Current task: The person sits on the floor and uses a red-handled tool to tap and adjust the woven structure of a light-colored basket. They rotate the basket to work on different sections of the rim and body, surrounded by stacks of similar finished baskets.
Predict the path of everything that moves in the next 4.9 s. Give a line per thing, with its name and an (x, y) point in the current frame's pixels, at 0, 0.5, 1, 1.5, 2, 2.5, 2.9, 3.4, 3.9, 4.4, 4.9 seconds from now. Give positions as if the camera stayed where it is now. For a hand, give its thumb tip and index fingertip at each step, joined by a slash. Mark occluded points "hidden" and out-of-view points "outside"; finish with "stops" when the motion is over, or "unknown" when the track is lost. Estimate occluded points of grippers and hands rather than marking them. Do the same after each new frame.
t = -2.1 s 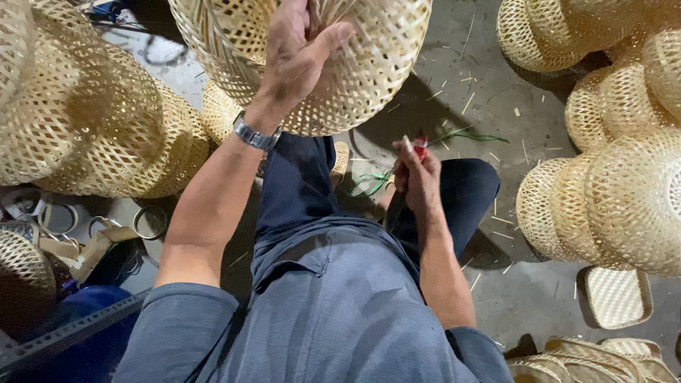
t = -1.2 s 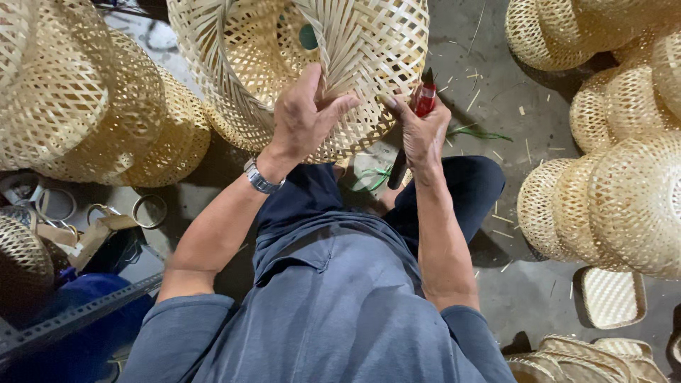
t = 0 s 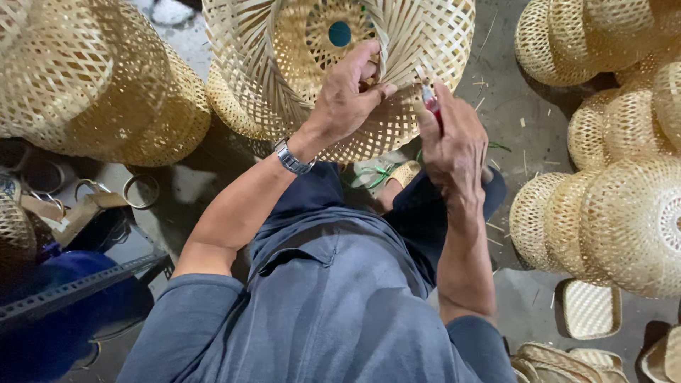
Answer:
woven bamboo basket: (338, 64) (342, 71) (348, 73) (350, 68) (367, 70) (381, 55) (376, 44) (369, 29) (352, 29) (335, 23) (351, 21)
red-handled knife: (434, 109) (411, 94) (460, 120) (499, 141) (491, 132) (488, 149) (414, 191) (403, 198) (403, 195) (403, 192) (437, 163)
left hand: (391, 90)/(388, 49) (365, 72)/(392, 77) (393, 109)/(402, 78) (404, 111)/(385, 102) outside outside unknown
right hand: (425, 108)/(441, 83) (393, 103)/(419, 44) (411, 89)/(415, 61) (536, 66)/(554, 50) (470, 93)/(480, 71) (478, 113)/(483, 92) (419, 151)/(410, 145) (404, 163)/(402, 167) (405, 161)/(401, 165) (403, 159)/(401, 167) (430, 141)/(423, 142)

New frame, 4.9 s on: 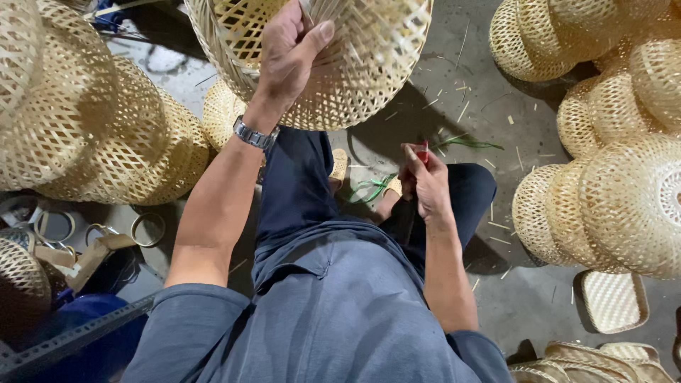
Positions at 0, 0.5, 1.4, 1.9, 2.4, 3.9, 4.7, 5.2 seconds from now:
woven bamboo basket: (311, 53) (318, 44) (326, 48) (326, 51) (331, 59) (379, 67) (359, 85) (351, 98)
red-handled knife: (419, 170) (435, 158) (489, 127) (487, 137) (485, 139) (419, 188) (439, 178) (428, 166)
left hand: (329, 26)/(327, 23) (346, 64)/(320, 67) (336, 129)/(336, 118) (323, 131)/(333, 114) (340, 142)/(331, 141) (278, 69)/(303, 52) (257, 109)/(258, 73) (272, 97)/(270, 70)
right hand: (409, 151)/(404, 152) (429, 128)/(424, 125) (502, 80)/(502, 32) (497, 90)/(497, 46) (491, 88)/(480, 53) (439, 129)/(415, 133) (458, 122)/(456, 140) (410, 128)/(411, 107)

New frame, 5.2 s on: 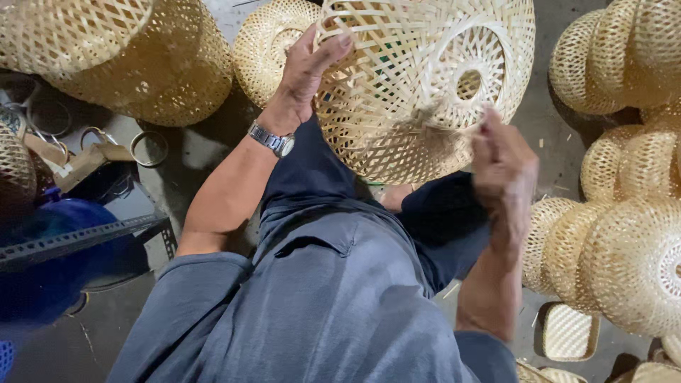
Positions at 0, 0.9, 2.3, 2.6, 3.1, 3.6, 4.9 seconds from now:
woven bamboo basket: (426, 80) (439, 102) (441, 78) (436, 67) (430, 62) (429, 67) (419, 66)
red-handled knife: (464, 174) (467, 132) hidden (431, 127) (429, 100) hidden (421, 103)
left hand: (348, 50)/(345, 18) (386, 68)/(386, 35) (384, 58)/(369, 25) (389, 65)/(362, 28) (392, 72)/(347, 32) (384, 77)/(348, 36) (383, 72)/(339, 31)
right hand: (479, 133)/(485, 111) (422, 120)/(403, 92) (466, 124)/(488, 93) (418, 120)/(461, 85) (425, 99)/(461, 64) (442, 90)/(454, 63) (411, 109)/(438, 73)

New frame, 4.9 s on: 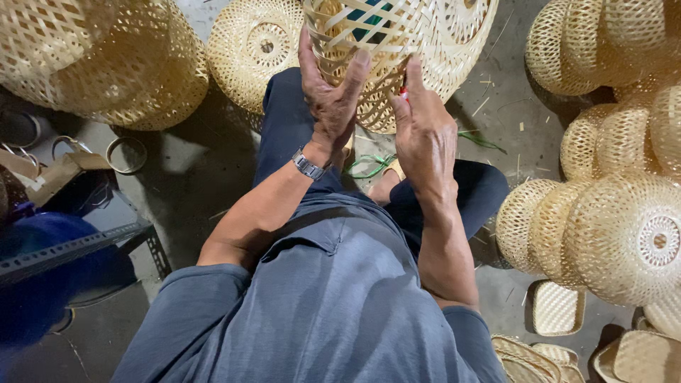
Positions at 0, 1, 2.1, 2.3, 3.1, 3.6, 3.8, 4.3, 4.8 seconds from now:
woven bamboo basket: (400, 53) (451, 61) (420, 56) (418, 55) (420, 57) (414, 59) (414, 58) (416, 60) (427, 61)
red-handled knife: (404, 91) (431, 162) (417, 122) (409, 109) (400, 102) (486, 174) (397, 99) (486, 165) (485, 101)
left hand: (364, 62)/(316, 21) (373, 63)/(355, 17) (368, 49)/(338, 12) (370, 52)/(333, 11) (374, 50)/(343, 10) (368, 46)/(339, 10) (368, 45)/(338, 12) (375, 48)/(350, 11) (373, 37)/(351, 3)
right hand: (395, 99)/(420, 60) (441, 101)/(446, 74) (400, 119)/(448, 77) (400, 103)/(442, 57) (385, 108)/(404, 50) (390, 107)/(397, 68) (385, 108)/(398, 57) (400, 104)/(386, 66) (477, 86)/(495, 64)

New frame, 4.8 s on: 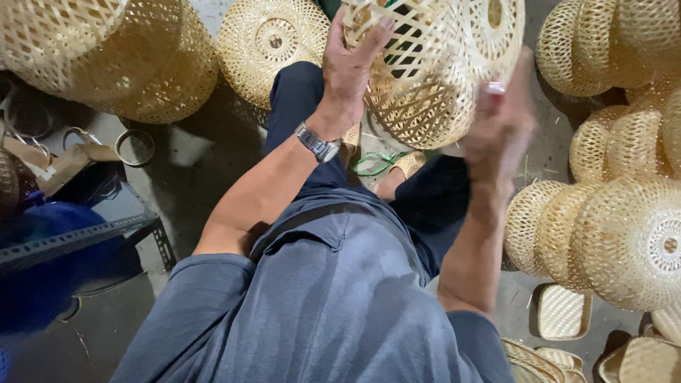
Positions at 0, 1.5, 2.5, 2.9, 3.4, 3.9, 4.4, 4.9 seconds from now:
woven bamboo basket: (434, 62) (439, 85) (431, 86) (426, 86) (425, 89) (425, 86) (427, 39) outside
red-handled knife: (492, 101) (487, 165) (489, 151) (478, 151) (473, 143) (543, 222) (479, 189) (467, 171)
left hand: (380, 37)/(359, 3) (395, 46)/(413, 49) (396, 39)/(407, 33) (398, 40)/(404, 40) (401, 44)/(410, 41) (401, 43)/(407, 36) (392, 61)/(393, 44) (419, 80)/(393, 68)
right hand: (484, 86)/(502, 65) (525, 114)/(499, 106) (460, 151)/(512, 92) (450, 152)/(497, 99) (451, 147)/(499, 94) (450, 145)/(470, 100) (506, 125)/(523, 99) (501, 123)/(534, 82)

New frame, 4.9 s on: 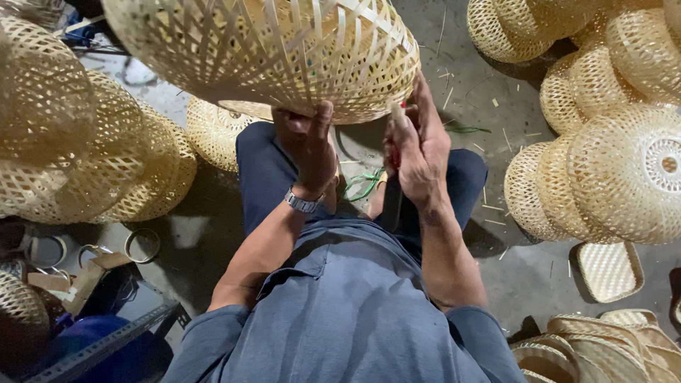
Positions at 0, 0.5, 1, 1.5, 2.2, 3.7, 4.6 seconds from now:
woven bamboo basket: (271, 51) (244, 57) (232, 60) (223, 61) (212, 73) (308, 94) (286, 77)
red-handled knife: (396, 165) (387, 167) (384, 162) (385, 159) (379, 158) (435, 105) (517, 146)
left hand: (327, 105)/(305, 103) (329, 113)/(303, 106) (333, 116)/(299, 108) (334, 118)/(294, 105) (350, 126)/(316, 109) (311, 68)/(308, 36) (330, 58)/(305, 34)
right hand: (400, 115)/(418, 70) (403, 104)/(416, 63) (405, 101)/(414, 60) (413, 99)/(414, 60) (405, 94)/(409, 59) (410, 116)/(402, 60) (418, 95)/(414, 51)

